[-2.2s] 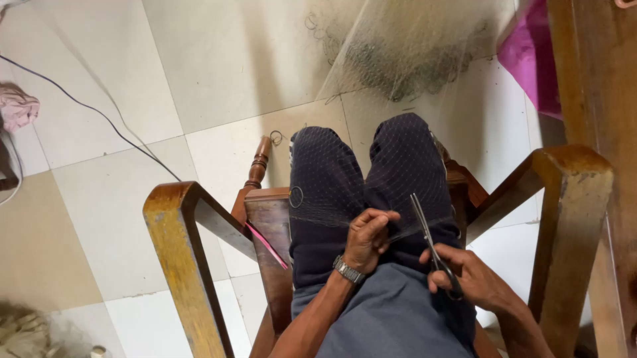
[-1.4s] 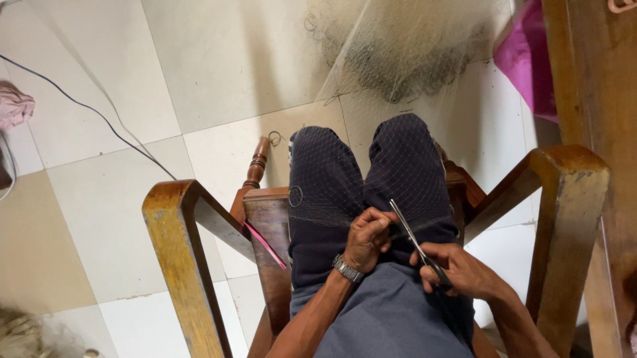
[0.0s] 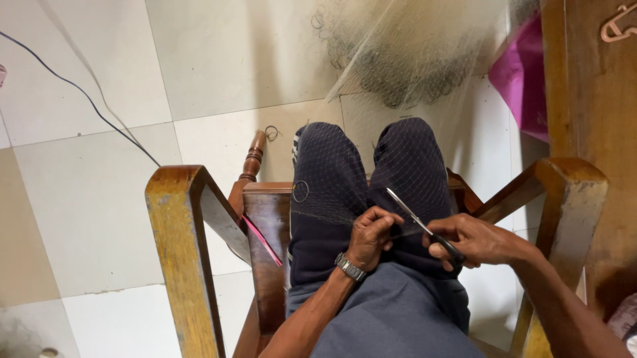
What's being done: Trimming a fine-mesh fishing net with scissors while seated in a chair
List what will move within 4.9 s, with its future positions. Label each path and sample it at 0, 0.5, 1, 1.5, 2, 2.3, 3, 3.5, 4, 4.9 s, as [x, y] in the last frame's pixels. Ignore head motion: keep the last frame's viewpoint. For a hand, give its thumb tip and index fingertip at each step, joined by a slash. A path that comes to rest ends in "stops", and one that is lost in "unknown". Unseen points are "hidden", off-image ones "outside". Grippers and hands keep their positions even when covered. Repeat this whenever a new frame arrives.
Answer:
black-handled metal scissors: [425, 229] [428, 221] [423, 222] [415, 238] [438, 252] [439, 248] [429, 241] [431, 244] [425, 228] [439, 232]
fine-mesh fishing net: [380, 164] [380, 166] [379, 164] [383, 165] [381, 167] [375, 165] [367, 161] [372, 163] stops
left hand: [393, 217]/[397, 223] [389, 218]/[388, 221] [387, 216]/[385, 215] [398, 223]/[397, 210] [397, 220]/[396, 220] [397, 214]/[396, 214] [392, 210]/[390, 211] [394, 206]/[395, 208] [393, 211]/[395, 210] [391, 210]/[390, 215]
right hand: [428, 252]/[431, 256] [426, 243]/[453, 244] [428, 246]/[445, 247] [415, 269]/[430, 261] [439, 288]/[458, 278] [440, 279]/[446, 266] [423, 269]/[432, 271] [432, 273]/[437, 264] [428, 258]/[454, 247] [443, 260]/[468, 253]

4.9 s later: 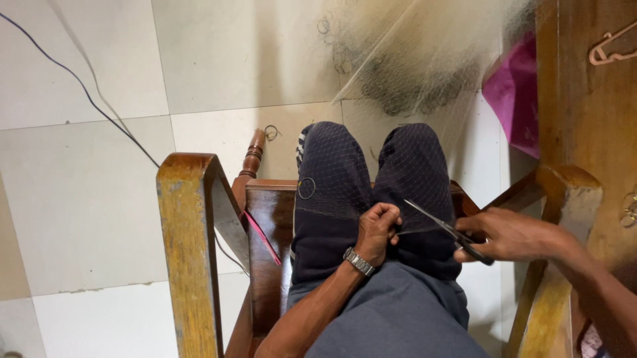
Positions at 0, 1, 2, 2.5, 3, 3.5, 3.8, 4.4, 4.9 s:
black-handled metal scissors: [449, 230] [434, 252] [433, 260] [435, 258] [422, 244] [422, 249] [424, 248] [439, 253] [452, 253]
right hand: [453, 258]/[477, 251] [433, 272]/[439, 279] [441, 283]/[425, 285] [437, 283]/[432, 283] [419, 264]/[424, 269] [418, 270]/[422, 272] [425, 268]/[419, 271] [438, 273]/[430, 274] [450, 279]/[437, 269]

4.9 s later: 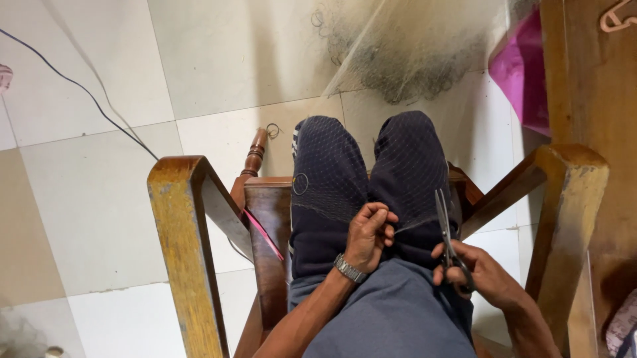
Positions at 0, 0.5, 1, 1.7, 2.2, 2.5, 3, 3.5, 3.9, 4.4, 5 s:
black-handled metal scissors: [447, 243] [443, 250] [449, 253] [439, 248] [437, 248] [435, 248] [441, 250] [438, 251] [433, 256] [427, 255] [418, 244]
left hand: [386, 211]/[385, 210] [393, 207]/[394, 201] [396, 206]/[394, 208] [394, 209]/[392, 210] [393, 208]/[390, 212] [394, 211]/[390, 209] [390, 218]/[385, 205] [393, 207]/[393, 198] [390, 197]/[393, 202] stops
right hand: [444, 269]/[433, 259] [449, 283]/[427, 266] [451, 290]/[433, 272] [423, 281]/[418, 259] [424, 279]/[418, 259] [428, 278]/[414, 263] [439, 278]/[418, 266] [436, 276]/[419, 268] [427, 282]/[418, 275] [420, 281]/[414, 275] [411, 263]/[409, 266]

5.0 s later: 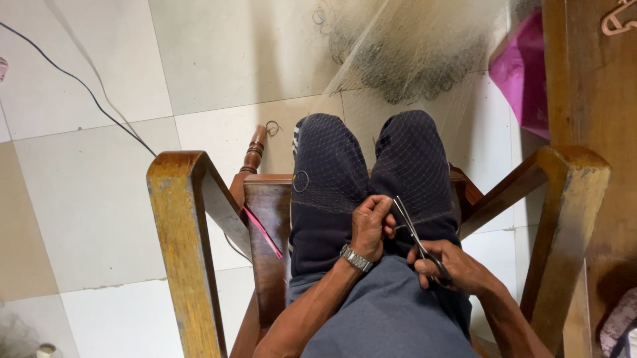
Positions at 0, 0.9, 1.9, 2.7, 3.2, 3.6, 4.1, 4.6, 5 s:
black-handled metal scissors: [419, 244] [412, 234] [429, 250] [428, 253] [428, 253] [407, 246] [399, 242] [392, 234] [390, 232]
left hand: [390, 198]/[391, 204] [390, 203]/[392, 205] [393, 213]/[393, 202] [387, 205]/[393, 200] [380, 205]/[382, 198] [371, 204]/[373, 207] stops
right hand: [412, 262]/[409, 266] [404, 254]/[406, 256] [425, 274]/[419, 275] [425, 275]/[418, 276] [428, 274]/[417, 277] [410, 259]/[393, 270] [401, 251]/[385, 266] [390, 238]/[378, 254] [389, 241]/[380, 252]

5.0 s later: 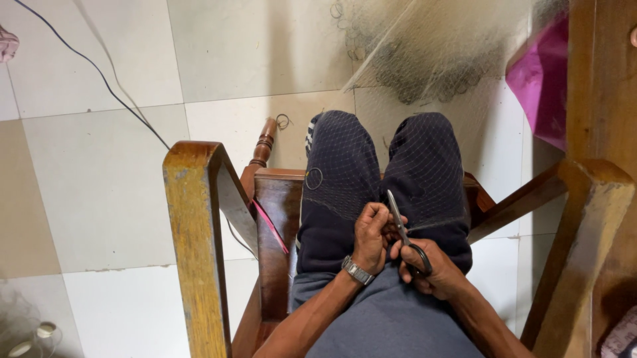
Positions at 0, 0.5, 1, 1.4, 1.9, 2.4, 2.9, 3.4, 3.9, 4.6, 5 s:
black-handled metal scissors: [404, 237] [425, 256] [410, 242] [405, 238] [404, 237] [426, 255] [468, 245] [462, 252] [445, 259] [446, 258] [446, 253]
fine-mesh fishing net: [389, 158] [390, 159] [390, 159] [389, 158] [390, 158] [394, 159] stops
left hand: [386, 209]/[387, 213] [386, 207]/[388, 212] [387, 208]/[389, 214] [386, 208]/[389, 215] [387, 207]/[390, 213] [392, 208]/[390, 211] [424, 207]/[421, 197] [409, 209]/[408, 213] [405, 209]/[404, 217] stops
right hand: [404, 246]/[392, 256] [427, 272]/[410, 281] [405, 253]/[396, 264] [400, 248]/[392, 258] [395, 247]/[394, 258] [417, 280]/[409, 274] [448, 261]/[443, 251] [443, 272]/[440, 265] [434, 286]/[432, 282] [435, 284]/[432, 282] [433, 276]/[432, 276]

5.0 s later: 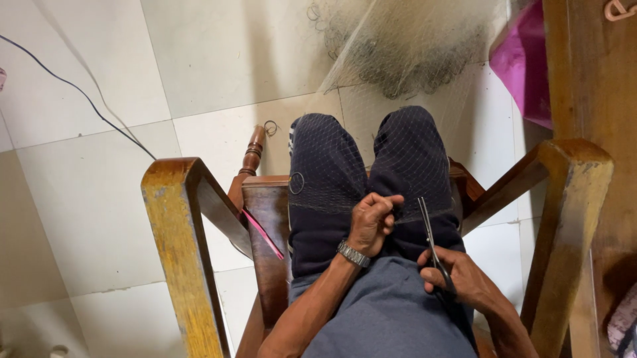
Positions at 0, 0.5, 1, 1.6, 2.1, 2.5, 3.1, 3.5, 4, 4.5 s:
black-handled metal scissors: [432, 246] [432, 246] [430, 245] [426, 246] [425, 247] [430, 249] [434, 257] [419, 251] [417, 250] [405, 237]
left hand: [392, 204]/[384, 210] [394, 205]/[386, 208] [395, 207]/[386, 207] [402, 194]/[404, 186] [401, 202]/[400, 205] [397, 209]/[396, 213] [394, 207]/[392, 212] [392, 206]/[391, 212] [391, 207]/[392, 212] [390, 208]/[389, 216]
right hand: [420, 270]/[420, 269] [419, 269]/[420, 270] [417, 269]/[419, 270] [414, 268]/[419, 273] [415, 272]/[418, 275] [421, 275]/[423, 276] [430, 289]/[428, 289] [411, 279]/[413, 280] [408, 276]/[414, 279] [392, 265]/[415, 264]

